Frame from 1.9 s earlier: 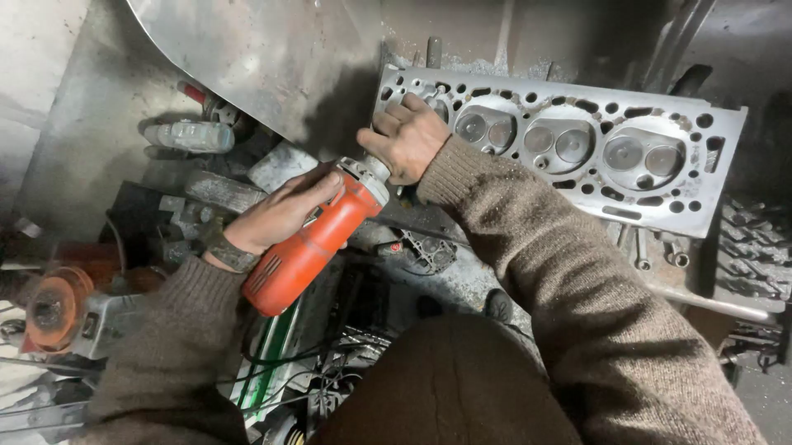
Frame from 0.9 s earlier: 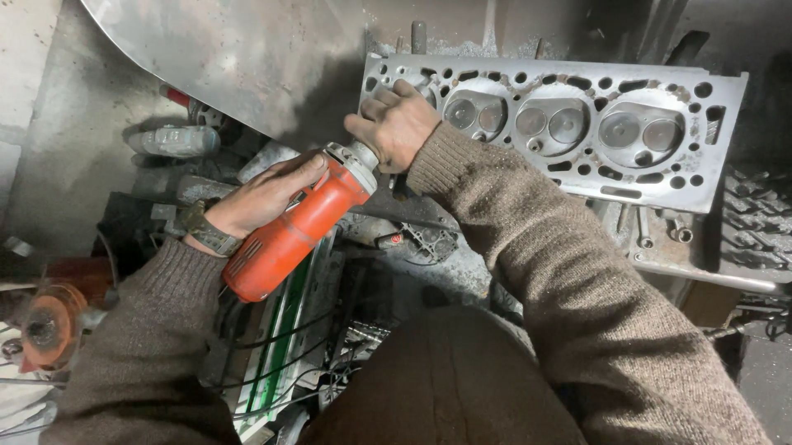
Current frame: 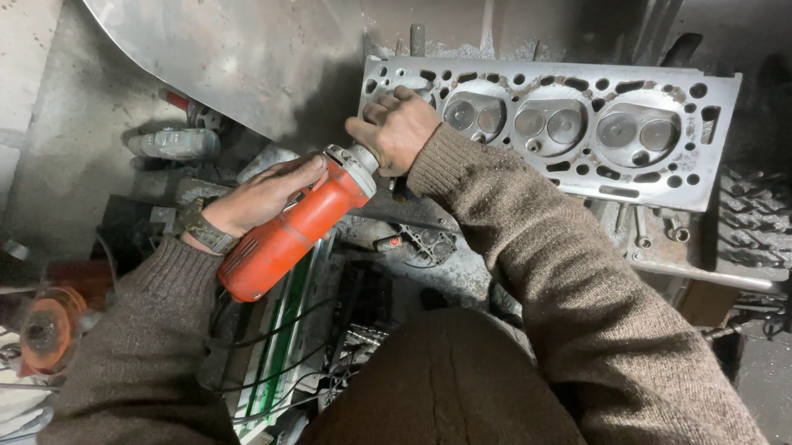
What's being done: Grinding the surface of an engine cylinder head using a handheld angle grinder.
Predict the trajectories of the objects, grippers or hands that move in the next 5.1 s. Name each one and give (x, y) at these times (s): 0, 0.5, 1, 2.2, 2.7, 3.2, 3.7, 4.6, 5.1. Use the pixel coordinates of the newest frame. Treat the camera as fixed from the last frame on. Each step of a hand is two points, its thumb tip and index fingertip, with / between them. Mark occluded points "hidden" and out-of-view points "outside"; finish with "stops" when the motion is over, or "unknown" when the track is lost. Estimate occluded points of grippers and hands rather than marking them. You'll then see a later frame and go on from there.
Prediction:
right hand: (354, 136)/(358, 129) (355, 135)/(356, 129) (360, 140)/(353, 126) (362, 142)/(361, 131) (365, 143)/(362, 134) (360, 140)/(364, 134) (365, 142)/(367, 136) (368, 142)/(369, 134) (371, 145)/(370, 136)

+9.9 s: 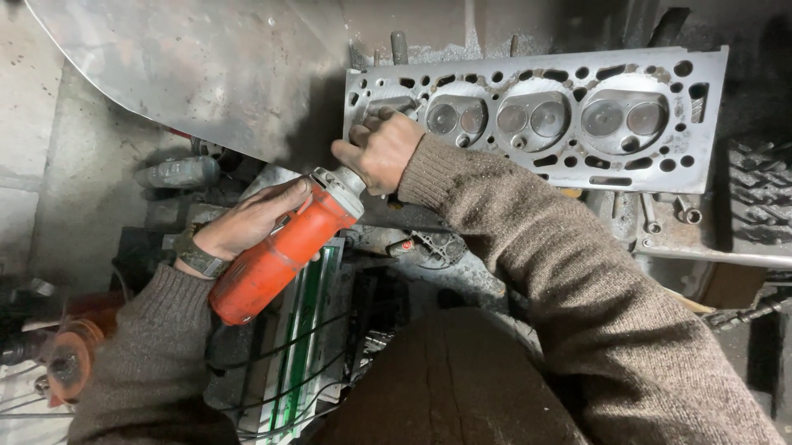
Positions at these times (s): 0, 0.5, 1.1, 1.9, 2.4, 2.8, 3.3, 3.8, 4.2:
orange handheld grinder: (302, 235) (306, 238) (311, 233) (305, 220) stops
left hand: (300, 188)/(316, 210) (304, 192)/(323, 206) (305, 188)/(327, 205) (304, 173)/(322, 191) (305, 177)/(322, 199) (304, 176)/(325, 192) (304, 175)/(323, 195) (302, 172)/(321, 192) (301, 171)/(324, 186)
right hand: (344, 157)/(350, 151) (348, 157)/(348, 151) (348, 152)/(351, 150) (344, 142)/(352, 139) stops

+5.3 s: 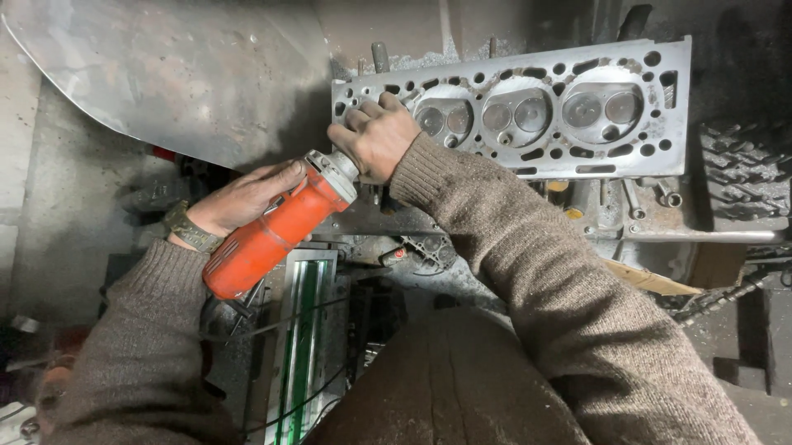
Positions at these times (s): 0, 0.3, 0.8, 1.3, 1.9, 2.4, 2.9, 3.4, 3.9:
orange handheld grinder: (296, 215) (296, 218) (292, 218) (293, 219) (293, 221) (292, 212) (291, 215) (290, 225) (303, 233)
left hand: (294, 168)/(313, 185) (293, 175)/(313, 190) (288, 172)/(307, 183) (288, 172)/(307, 187) (288, 179)/(312, 190) (292, 165)/(314, 181) (287, 165)/(307, 178) (286, 175)/(306, 190) (300, 190)/(317, 199)

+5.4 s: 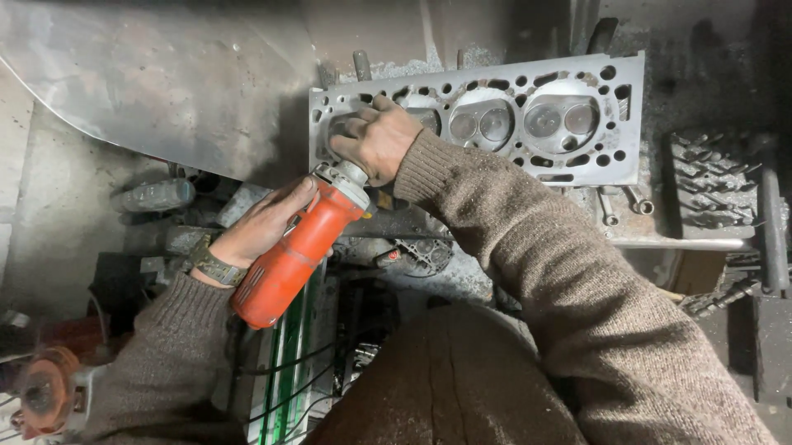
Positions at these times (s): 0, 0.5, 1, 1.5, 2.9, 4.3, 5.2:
left hand: (308, 189)/(334, 192) (308, 187)/(333, 197) (306, 186)/(331, 192) (312, 185)/(337, 195) (310, 177)/(315, 208) (306, 182)/(329, 189) (306, 184)/(329, 197)
right hand: (335, 152)/(345, 146) (337, 149)/(343, 144) (342, 151)/(345, 141) (340, 153)/(339, 144) (364, 156)/(350, 137) (340, 153)/(341, 142) (341, 154)/(343, 146)

